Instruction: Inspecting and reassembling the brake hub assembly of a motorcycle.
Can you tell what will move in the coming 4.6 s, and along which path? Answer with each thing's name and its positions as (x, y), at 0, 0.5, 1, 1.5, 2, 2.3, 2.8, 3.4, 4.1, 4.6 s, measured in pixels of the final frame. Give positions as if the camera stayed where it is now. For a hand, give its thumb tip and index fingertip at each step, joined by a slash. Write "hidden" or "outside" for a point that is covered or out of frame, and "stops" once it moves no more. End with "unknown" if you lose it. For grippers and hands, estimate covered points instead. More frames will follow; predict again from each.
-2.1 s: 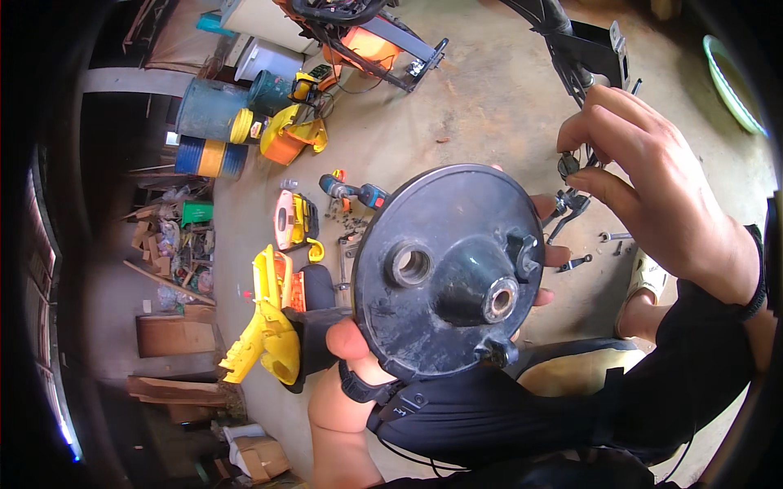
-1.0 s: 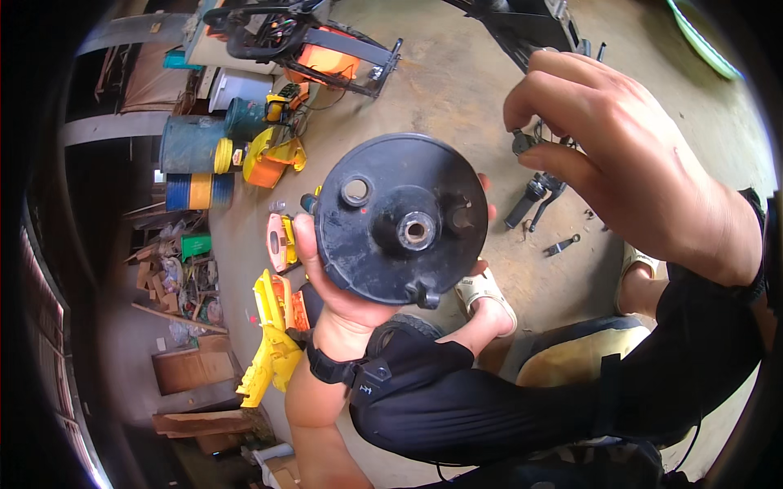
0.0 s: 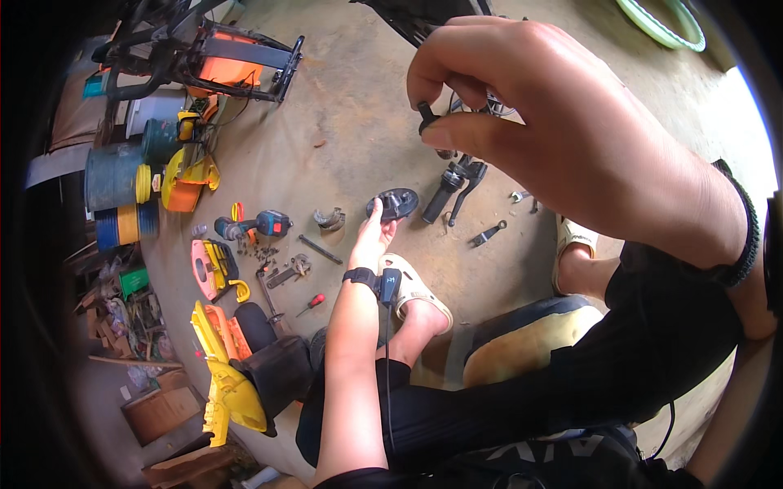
round black brake backing plate: (393, 204) (376, 214) stops
splined metal brake cam shaft: (434, 130) (364, 140) (242, 211) (219, 261) (212, 261) (228, 257) (227, 256) (224, 248) (255, 250) (233, 260)
left hand: (377, 198)/(388, 205) (352, 182)/(360, 183) (256, 287)/(303, 238) (235, 323)/(264, 267) (228, 315)/(254, 268) (248, 307)/(264, 262) (244, 307)/(266, 265) (228, 302)/(263, 259) (290, 303)/(263, 269) (254, 319)/(269, 279)
right hand: (437, 128)/(437, 97) (357, 126)/(380, 108) (179, 218)/(231, 161) (384, 55)/(300, 199) (284, 143)/(319, 249) outside/(317, 459) (366, 477)/(366, 464) (362, 457)/(330, 448) (443, 340)/(424, 317) (449, 338)/(434, 316)

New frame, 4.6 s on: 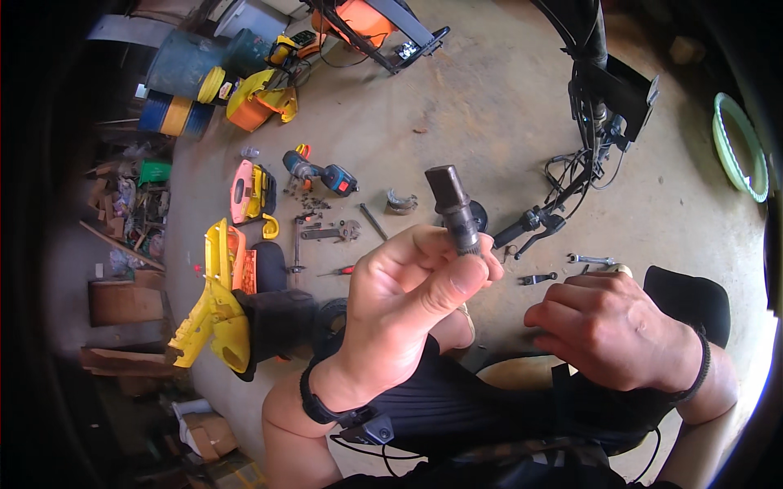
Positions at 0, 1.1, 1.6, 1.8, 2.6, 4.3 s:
splined metal brake cam shaft: (455, 213) (436, 257) (447, 225) (450, 228) (457, 231) (439, 228)
left hand: (469, 277)/(477, 246) (447, 324)/(510, 289) (467, 289)/(469, 256) (474, 290)/(464, 254) (484, 294)/(454, 260) (427, 288)/(494, 275)

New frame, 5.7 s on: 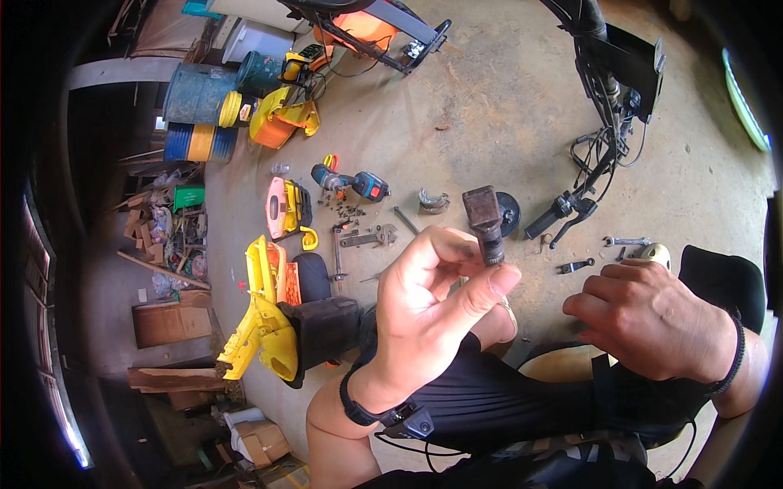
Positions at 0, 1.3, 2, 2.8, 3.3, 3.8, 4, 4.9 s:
splined metal brake cam shaft: (487, 226) (494, 215) (496, 177) (418, 193) (402, 169) (401, 139) (423, 153) (487, 191)
flat black brake lever arm: (575, 265) (575, 265) hidden hidden hidden (543, 273) (536, 332) (575, 313)
left hand: (509, 282)/(480, 252) (489, 254)/(515, 234) (450, 217)/(495, 198) (448, 248)/(489, 237) (437, 207)/(475, 216) (419, 169)/(460, 171) (435, 189)/(477, 185) (481, 236)/(516, 231)
right hand: (589, 343)/(580, 315) (595, 336)/(584, 310) (604, 309)/(591, 286) (587, 260)/(585, 251) (568, 276)/(572, 264) (589, 285)/(544, 260) (601, 335)/(531, 319) (621, 336)/(563, 306)

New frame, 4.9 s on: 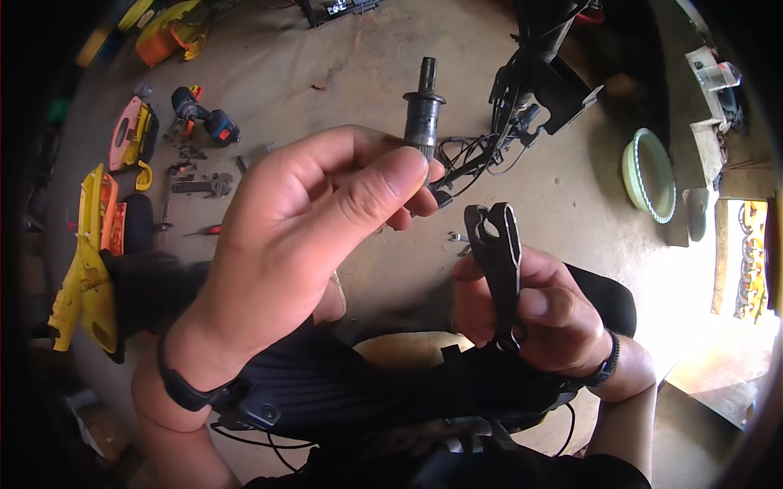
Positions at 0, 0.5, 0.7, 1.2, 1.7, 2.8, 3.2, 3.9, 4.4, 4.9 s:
splined metal brake cam shaft: (423, 115) (438, 141) (434, 159) (443, 196) (440, 203) (437, 219) (433, 237) (447, 242) (449, 245) (445, 253)
flat black brake lever arm: (500, 271) (497, 259) (475, 272) (470, 266) (477, 262) (487, 269) (484, 265) (503, 257) (504, 254) (506, 251)
left hand: (411, 156)/(428, 174) (426, 180)/(436, 198) (415, 196)/(423, 212) (433, 238)/(443, 232) (436, 254)/(449, 240) (429, 265)/(444, 240) (427, 274)/(445, 238) (422, 275)/(446, 216) stops
right hand: (533, 305)/(456, 272) (523, 293)/(487, 254) (501, 292)/(489, 263) (501, 272)/(496, 249) (505, 271)/(510, 254) (502, 279)/(519, 264) (506, 270)/(521, 248) (494, 279)/(491, 233) (496, 277)/(497, 230) (498, 273)/(498, 229)

